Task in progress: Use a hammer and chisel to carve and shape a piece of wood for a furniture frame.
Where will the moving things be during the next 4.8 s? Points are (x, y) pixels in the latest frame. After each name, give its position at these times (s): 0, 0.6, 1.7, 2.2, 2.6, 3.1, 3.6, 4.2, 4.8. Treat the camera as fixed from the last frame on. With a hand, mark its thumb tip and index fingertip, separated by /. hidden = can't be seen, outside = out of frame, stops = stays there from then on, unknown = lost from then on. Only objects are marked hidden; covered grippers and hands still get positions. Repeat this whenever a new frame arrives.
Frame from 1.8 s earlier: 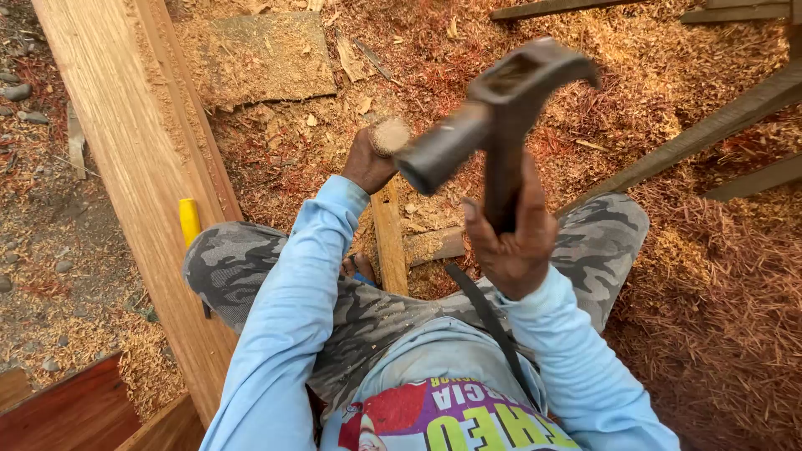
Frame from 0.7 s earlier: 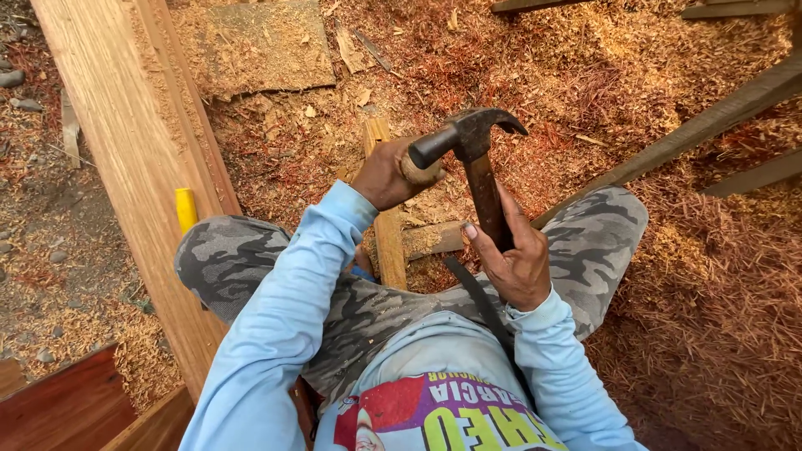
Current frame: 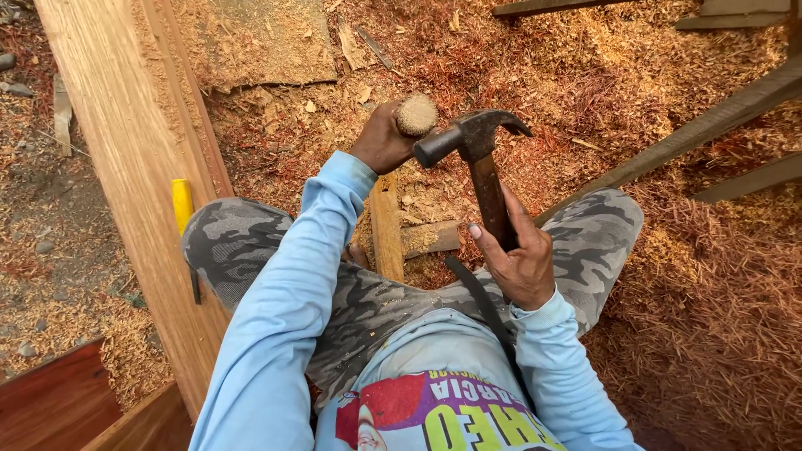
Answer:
claw hammer with dark wooden handle: (482, 173) (481, 173) (483, 173) (482, 172) (483, 160) (438, 165) (435, 165) (437, 163) (441, 161)
chisel with round wooden handle: (406, 129) (405, 129) (407, 130) (406, 135) (398, 149) (393, 160) stops
left hand: (439, 139)/(435, 123) (437, 137)/(433, 125) (439, 140)/(435, 125) (441, 148)/(433, 129) (436, 160)/(429, 136) (429, 161)/(431, 144) (430, 163)/(428, 141) (418, 168)/(415, 146) (420, 163)/(417, 139)
right hand: (474, 227)/(498, 180) (472, 226)/(499, 180) (474, 228)/(501, 182) (472, 227)/(498, 179) (471, 219)/(503, 165) (450, 223)/(469, 167) (448, 220)/(465, 163) (454, 225)/(476, 164) (450, 224)/(474, 163)

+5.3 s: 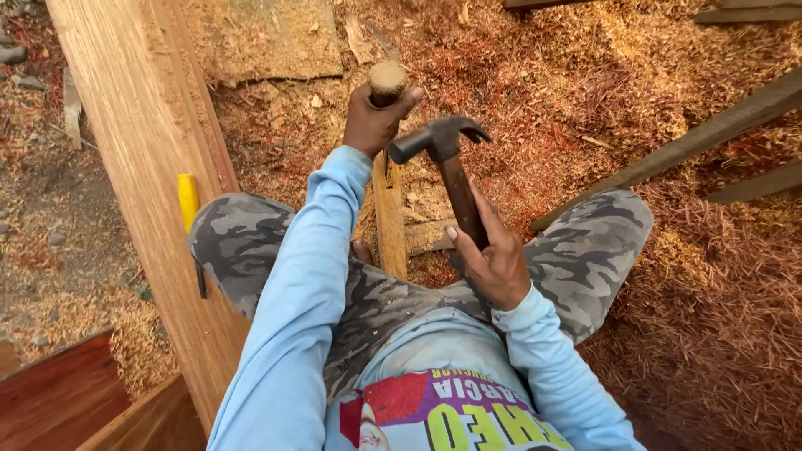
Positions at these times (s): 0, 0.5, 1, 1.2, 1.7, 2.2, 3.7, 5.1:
claw hammer with dark wooden handle: (452, 175) (483, 183) (479, 192) (481, 192) (482, 191) (481, 189) (499, 191) (428, 217)
chisel with round wooden handle: (386, 106) (426, 198) (410, 132) (407, 135) (404, 136) (404, 135) (397, 152) (386, 204)
left hand: (418, 95)/(409, 95) (441, 221)/(453, 206) (444, 137)/(432, 124) (444, 141)/(431, 131) (440, 142)/(429, 136) (439, 139)/(429, 133) (430, 178)/(427, 158) (416, 196)/(417, 184)
right hand: (453, 228)/(473, 179) (467, 236)/(491, 189) (466, 245)/(490, 198) (469, 243)/(492, 198) (470, 243)/(492, 196) (470, 244)/(493, 195) (480, 243)/(531, 191) (445, 264)/(459, 215)

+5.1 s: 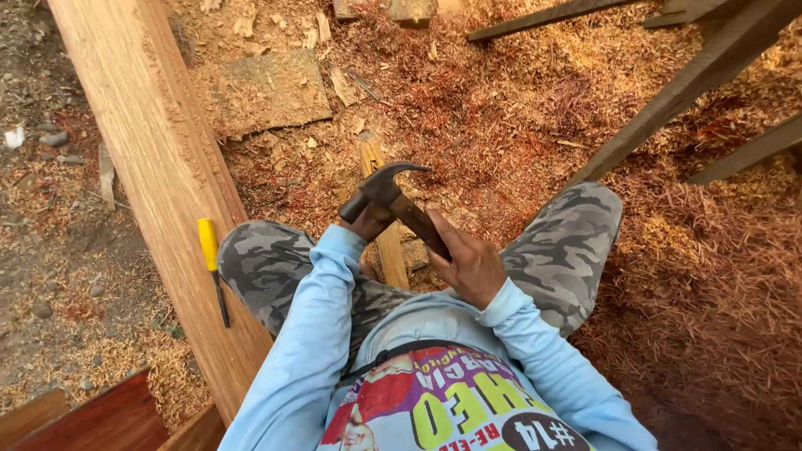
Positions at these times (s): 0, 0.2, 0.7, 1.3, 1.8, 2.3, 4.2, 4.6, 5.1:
claw hammer with dark wooden handle: (406, 210) (435, 222) (415, 208) (420, 207) (415, 216) (405, 192) (471, 180) (492, 176) (488, 177)
chisel with round wooden handle: (377, 213) (382, 201) (382, 205) (389, 199) (387, 206) (375, 199) (408, 204) (326, 138) (330, 139)
left hand: (404, 203)/(403, 192) (405, 204)/(403, 192) (408, 196)/(408, 185) (412, 197)/(416, 167) (407, 197)/(406, 185) (394, 203)/(384, 191) (428, 208)/(419, 190) (352, 141)/(340, 126) (353, 121)/(339, 117)
right hand: (429, 253)/(432, 204) (440, 254)/(463, 213) (428, 246)/(436, 210) (429, 248)/(441, 231) (416, 248)/(421, 232) (401, 236)/(409, 230) (455, 221)/(458, 217) (464, 206)/(470, 202) (462, 204)/(467, 201)

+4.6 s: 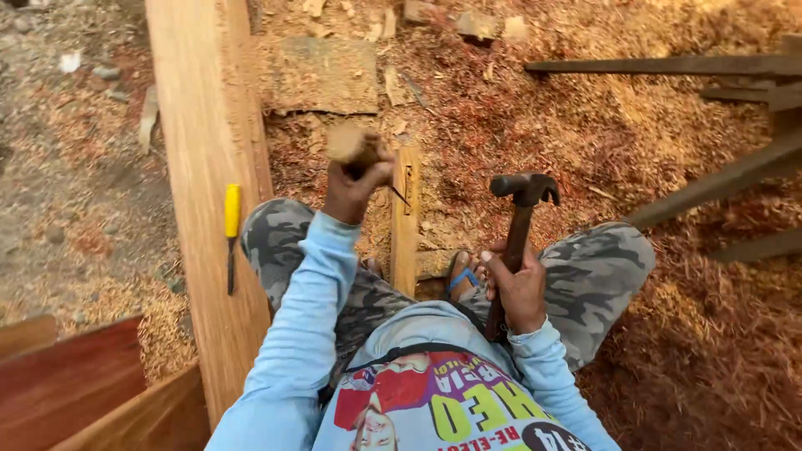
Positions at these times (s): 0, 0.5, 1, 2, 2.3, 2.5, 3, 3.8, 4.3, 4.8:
claw hammer with dark wooden handle: (519, 231) (515, 230) (495, 225) (492, 226) (486, 226) (478, 218) (467, 217) (464, 208) (458, 213) (468, 206)
chisel with round wooden handle: (366, 158) (369, 159) (376, 172) (379, 181) (379, 175) (388, 175) (384, 192) (381, 186) (393, 175) (397, 173)
left hand: (392, 167)/(382, 148) (396, 147)/(383, 139) (405, 163)/(395, 163) (408, 172)/(399, 172) (407, 165)/(398, 166) (416, 168)/(406, 165) (407, 190)/(403, 184) (376, 172)/(397, 173) (428, 189)/(418, 173) (425, 185)/(416, 175)
right hand: (485, 253)/(492, 249) (485, 251)/(489, 248) (467, 253)/(472, 250) (465, 252)/(471, 251) (464, 255)/(470, 248) (463, 253)/(475, 232) (458, 250)/(485, 203) (454, 242)/(479, 189) stops

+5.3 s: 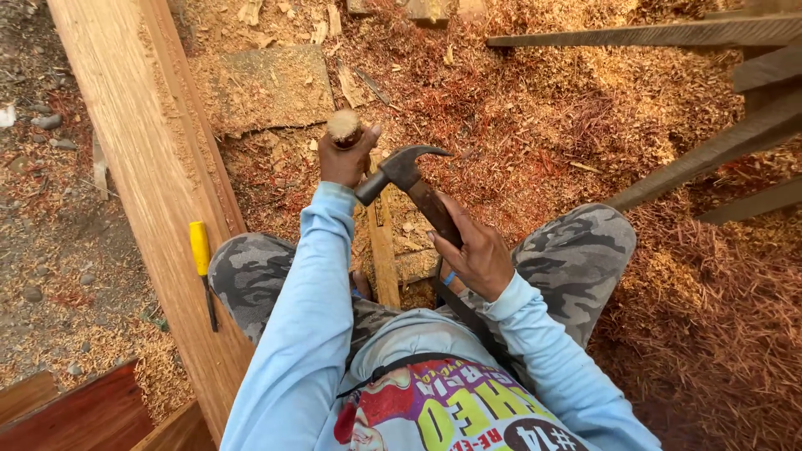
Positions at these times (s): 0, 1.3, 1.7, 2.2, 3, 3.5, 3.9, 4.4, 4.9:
claw hammer with dark wooden handle: (426, 200) (434, 205) (430, 202) (408, 182) (386, 173) (404, 190) (440, 195) (488, 220) (477, 226)
chisel with round wooden handle: (350, 143) (355, 165) (355, 164) (356, 171) (358, 181) (369, 196) (344, 182) (363, 215) (359, 220)
left hand: (378, 133)/(368, 131) (386, 151)/(374, 153) (384, 155)/(370, 146) (393, 164)/(383, 145) (386, 160)/(378, 147) (384, 178)/(383, 164) (374, 176)/(367, 169) (396, 203)/(385, 205) (392, 206)/(380, 208)
right hand: (433, 236)/(442, 189) (440, 243)/(450, 196) (436, 242)/(447, 192) (420, 218)/(429, 166) (418, 224)/(417, 162) (424, 229)/(428, 179) (443, 232)/(456, 207) (465, 245)/(487, 239) (460, 255)/(482, 244)

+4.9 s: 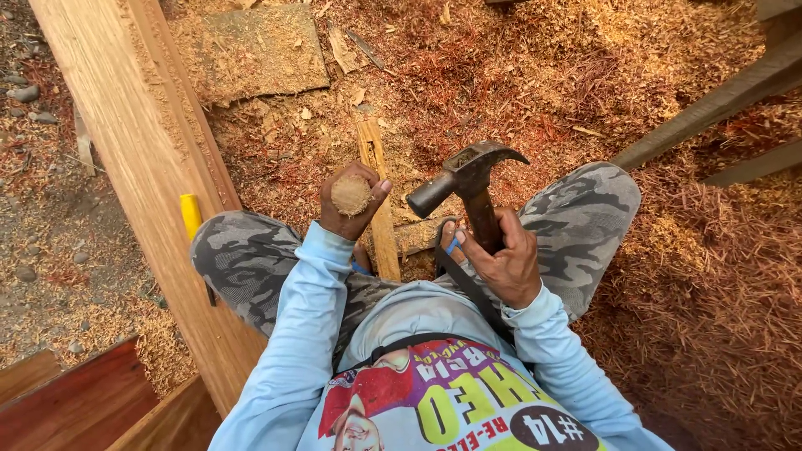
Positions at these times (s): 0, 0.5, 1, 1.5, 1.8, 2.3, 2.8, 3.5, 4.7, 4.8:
claw hammer with dark wooden handle: (477, 204) (468, 206) (439, 203) (449, 208) (428, 219) (459, 256) (496, 268) (425, 202) (496, 202) (508, 201)
chisel with round wooden handle: (355, 198) (358, 201) (356, 183) (369, 182) (377, 181) (383, 194) (386, 192) (388, 203) (415, 190) (384, 178)
left hand: (388, 183)/(376, 186) (391, 186)/(379, 189) (377, 169)/(374, 167) (401, 190)/(392, 163) (413, 188)/(401, 170) (413, 180)/(401, 172) (411, 189)/(399, 179) (412, 190)/(407, 168) (444, 188)/(443, 170) (417, 176)/(408, 148)
right hand: (459, 234)/(483, 223) (453, 239)/(458, 229) (434, 242)/(448, 221) (442, 247)/(470, 211) (444, 243)/(455, 215) (440, 253)/(451, 216) (450, 237)/(457, 208) (450, 238)/(455, 209) (472, 231)/(479, 219) (480, 227)/(486, 215)

